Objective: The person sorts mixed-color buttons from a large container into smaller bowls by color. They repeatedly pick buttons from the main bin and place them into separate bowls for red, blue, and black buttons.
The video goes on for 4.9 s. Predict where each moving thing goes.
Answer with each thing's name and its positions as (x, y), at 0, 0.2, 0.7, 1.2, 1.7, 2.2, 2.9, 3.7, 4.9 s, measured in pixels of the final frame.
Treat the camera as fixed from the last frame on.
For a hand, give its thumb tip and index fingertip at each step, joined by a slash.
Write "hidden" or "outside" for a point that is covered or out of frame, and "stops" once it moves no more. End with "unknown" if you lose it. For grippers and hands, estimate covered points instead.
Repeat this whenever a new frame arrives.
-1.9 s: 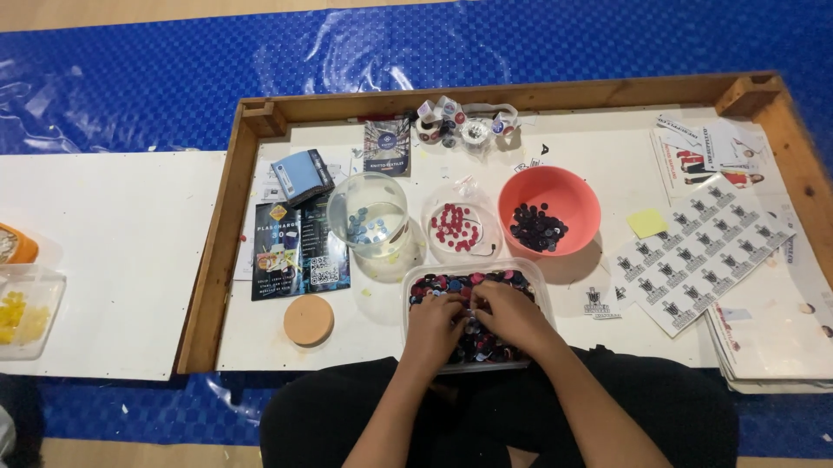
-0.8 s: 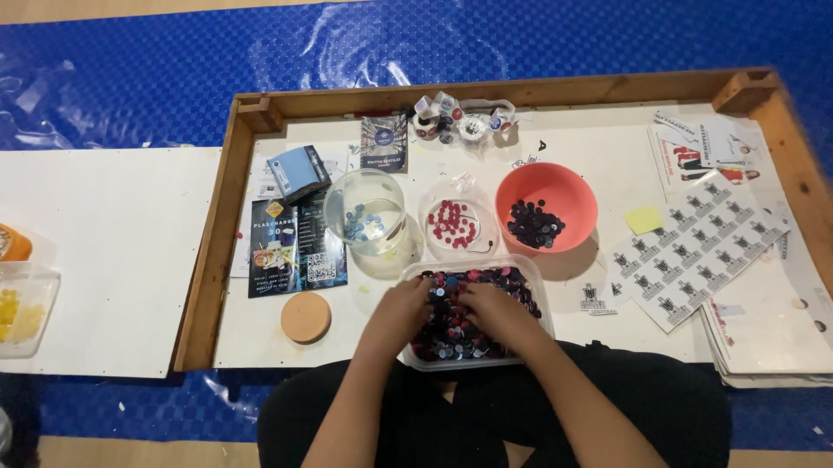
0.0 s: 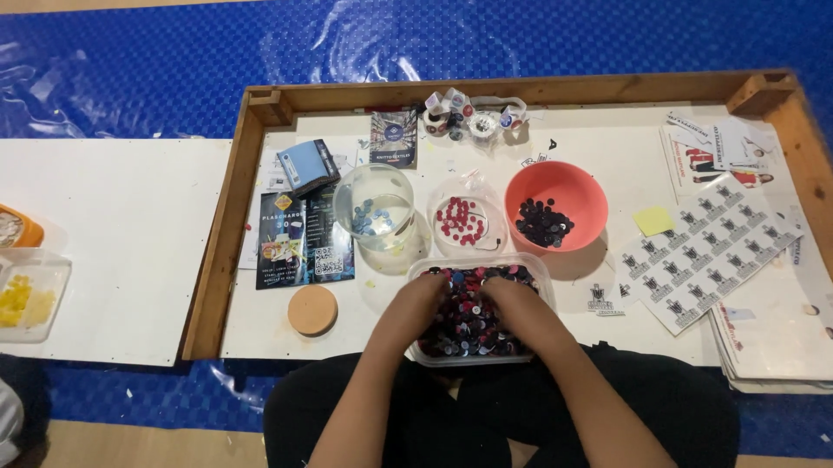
small blue button: hidden hidden (397, 255) (363, 223) hidden hidden hidden hidden hidden
small blue button: hidden hidden hidden hidden (457, 275) (366, 225) hidden hidden hidden
left hand: (441, 300)/(445, 288) (441, 290)/(444, 278) (408, 258)/(412, 246) (362, 229)/(365, 219) (453, 284)/(451, 280) (373, 236)/(367, 222) (439, 296)/(441, 293) (388, 238)/(386, 229) (363, 229)/(363, 219)
right hand: (489, 319)/(484, 291) (473, 307)/(469, 298) (449, 297)/(447, 283) (459, 302)/(456, 295) (460, 292)/(466, 268) (444, 298)/(436, 287) (458, 298)/(450, 287) (453, 289)/(452, 286) (424, 313)/(418, 279)

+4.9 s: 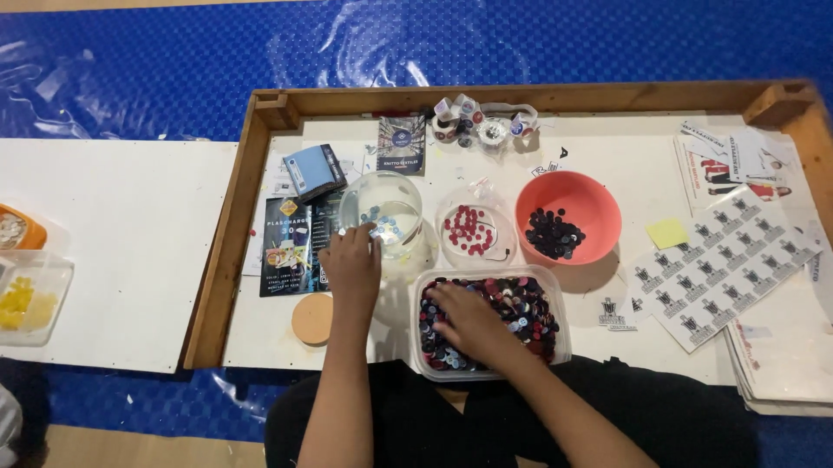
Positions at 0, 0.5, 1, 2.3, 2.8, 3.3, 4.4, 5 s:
left hand: (374, 239)/(373, 229) (437, 310)/(439, 305) (433, 319)/(440, 319) (446, 289)/(447, 286) (441, 300)/(439, 297) (440, 292)/(436, 288) (393, 245)/(383, 220) (437, 291)/(441, 277)
right hand: (435, 327)/(429, 291) (474, 337)/(458, 331) (474, 321)/(465, 308) (455, 330)/(453, 321) (466, 306)/(463, 297) (468, 310)/(463, 287) (429, 318)/(432, 319) (434, 332)/(437, 320)

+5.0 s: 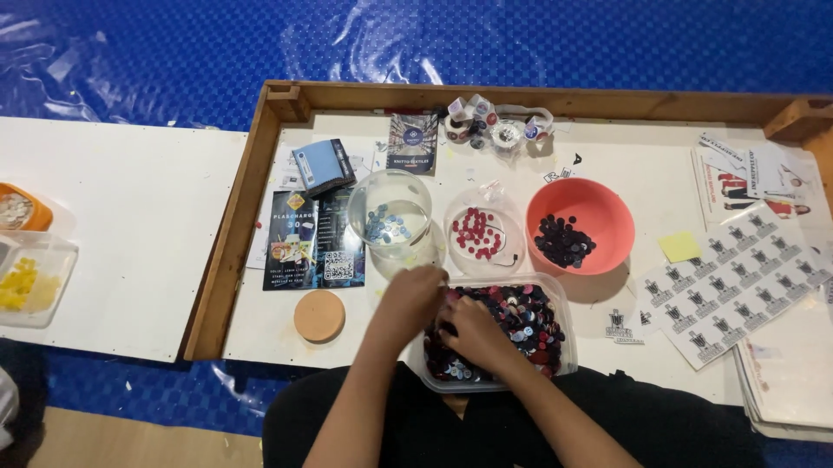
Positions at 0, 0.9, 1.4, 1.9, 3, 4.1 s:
left hand: (444, 293)/(448, 279) (430, 302)/(440, 310) (420, 309)/(429, 313) (415, 313)/(425, 313) (431, 303)/(433, 307) (450, 283)/(448, 280)
right hand: (438, 335)/(442, 323) (480, 329)/(481, 311) (446, 313)/(445, 312) (440, 312)/(442, 312) (471, 290)/(469, 288) (470, 287)/(480, 271)

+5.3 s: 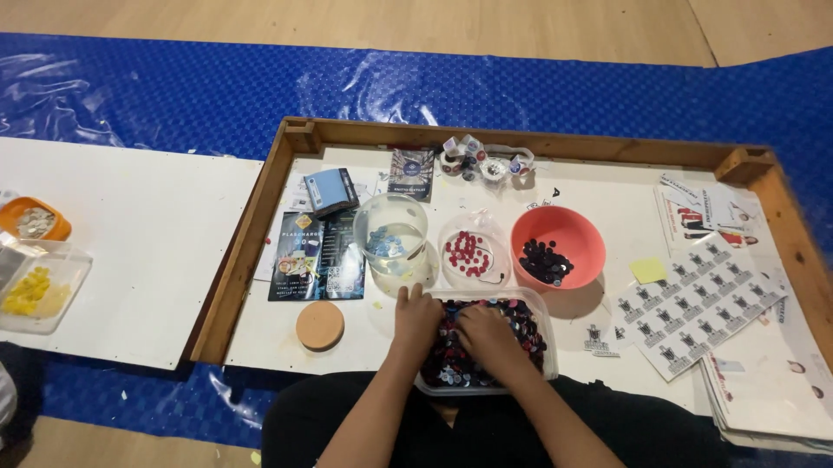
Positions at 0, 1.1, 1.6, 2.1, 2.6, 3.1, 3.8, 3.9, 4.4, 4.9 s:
left hand: (429, 310)/(433, 314) (425, 315)/(424, 312) (424, 314)/(425, 313) (423, 313)/(423, 313) (375, 241)/(370, 241) (442, 317)/(434, 317) (443, 339)/(448, 332) (445, 329)/(450, 320) (461, 322)/(459, 313) (478, 317)/(478, 313)
right hand: (459, 333)/(460, 329) (448, 335)/(448, 327) (445, 332)/(448, 330) (468, 345)/(464, 346) (464, 342)/(470, 328) (485, 371)/(464, 357) (488, 312)/(490, 306) (486, 314)/(488, 309) (493, 321)/(493, 321) (497, 311)/(496, 309)

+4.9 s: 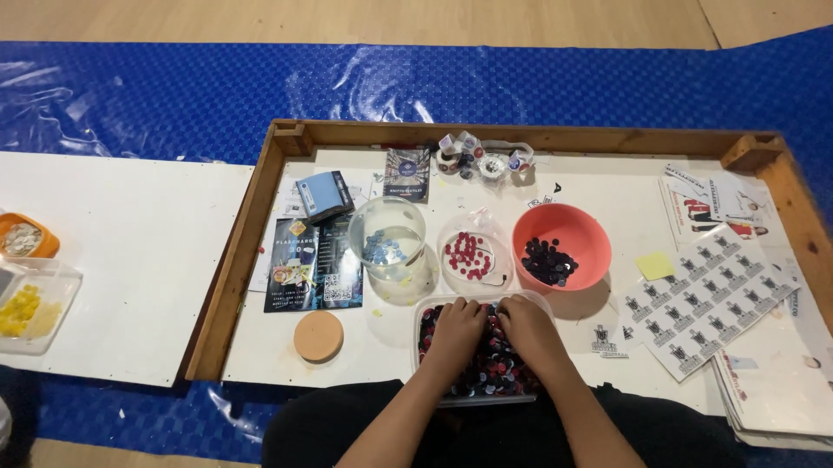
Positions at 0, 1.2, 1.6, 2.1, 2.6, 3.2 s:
left hand: (481, 321)/(481, 317) (474, 315)/(470, 300) (477, 318)/(474, 317) (373, 260)/(374, 248) (476, 349)/(471, 332) (428, 281)/(437, 301)
right hand: (501, 315)/(499, 313) (492, 313)/(489, 305) (483, 315)/(482, 317) (525, 347)/(517, 342) (524, 333)/(508, 340) (521, 344)/(531, 323)

